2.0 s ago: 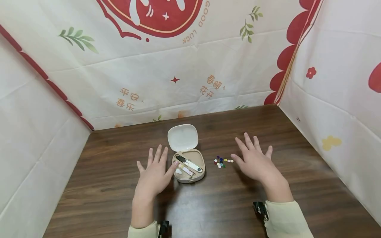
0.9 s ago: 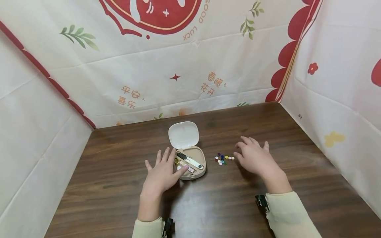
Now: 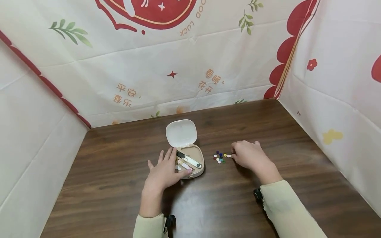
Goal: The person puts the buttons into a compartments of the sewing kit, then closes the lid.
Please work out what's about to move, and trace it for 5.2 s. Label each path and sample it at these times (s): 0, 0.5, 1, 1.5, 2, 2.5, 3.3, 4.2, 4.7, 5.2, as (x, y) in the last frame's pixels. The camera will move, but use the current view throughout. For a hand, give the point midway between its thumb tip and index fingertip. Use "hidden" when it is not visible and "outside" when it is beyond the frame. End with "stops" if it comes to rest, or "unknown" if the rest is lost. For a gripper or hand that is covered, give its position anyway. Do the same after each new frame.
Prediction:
white button: (232, 156) (231, 156) (230, 156) (224, 154) (205, 150) hidden hidden (200, 159) stops
right hand: (238, 156) (238, 157) (238, 157) (232, 153) (212, 150) (210, 154) (207, 158) (215, 153) (232, 151) (235, 153)

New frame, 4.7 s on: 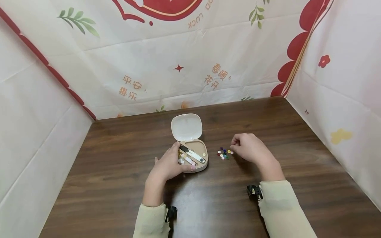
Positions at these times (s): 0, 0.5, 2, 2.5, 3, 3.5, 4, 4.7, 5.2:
white button: (232, 152) (232, 152) (232, 153) (228, 148) (211, 147) (204, 151) (202, 152) stops
right hand: (237, 148) (240, 151) (241, 155) (236, 147) (219, 146) (210, 151) (209, 152) (210, 151) (217, 145)

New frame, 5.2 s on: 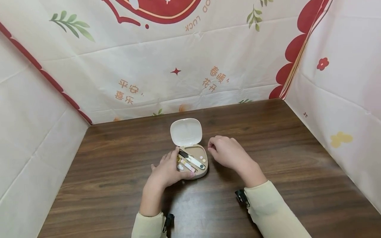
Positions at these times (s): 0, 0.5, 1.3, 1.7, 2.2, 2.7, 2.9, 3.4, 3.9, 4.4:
yellow button: hidden hidden (227, 156) (227, 156) (227, 156) (221, 153) hidden hidden hidden (202, 157)
right hand: (216, 149) (227, 151) (235, 154) (234, 155) (235, 156) (230, 153) (228, 153) (219, 152) (211, 155) (210, 155)

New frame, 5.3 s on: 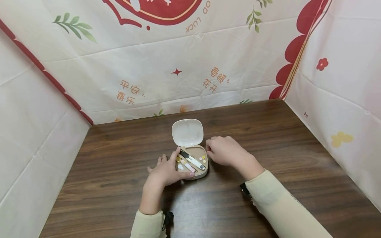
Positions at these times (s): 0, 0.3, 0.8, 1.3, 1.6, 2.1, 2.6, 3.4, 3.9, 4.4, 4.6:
right hand: (216, 152) (220, 153) (230, 156) (234, 161) (234, 161) (235, 161) (236, 158) (224, 156) (219, 155) (214, 155) (211, 156)

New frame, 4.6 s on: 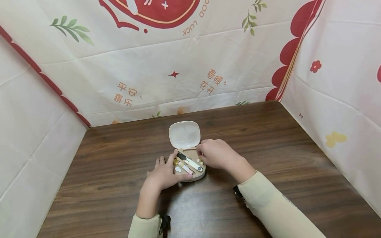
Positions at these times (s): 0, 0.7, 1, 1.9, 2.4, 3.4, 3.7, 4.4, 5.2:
right hand: (208, 157) (204, 158) (203, 157) (215, 152) (227, 153) (229, 155) (230, 156) (230, 156) (226, 153)

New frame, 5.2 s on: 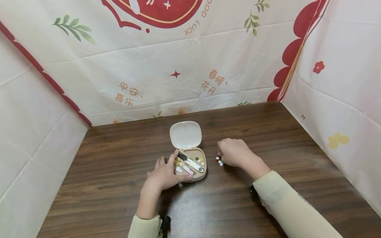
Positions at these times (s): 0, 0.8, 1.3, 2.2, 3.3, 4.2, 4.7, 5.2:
dark blue button: (219, 154) (206, 154) (198, 155) stops
right hand: (227, 154) (206, 156) (204, 155) (217, 153) (230, 159) stops

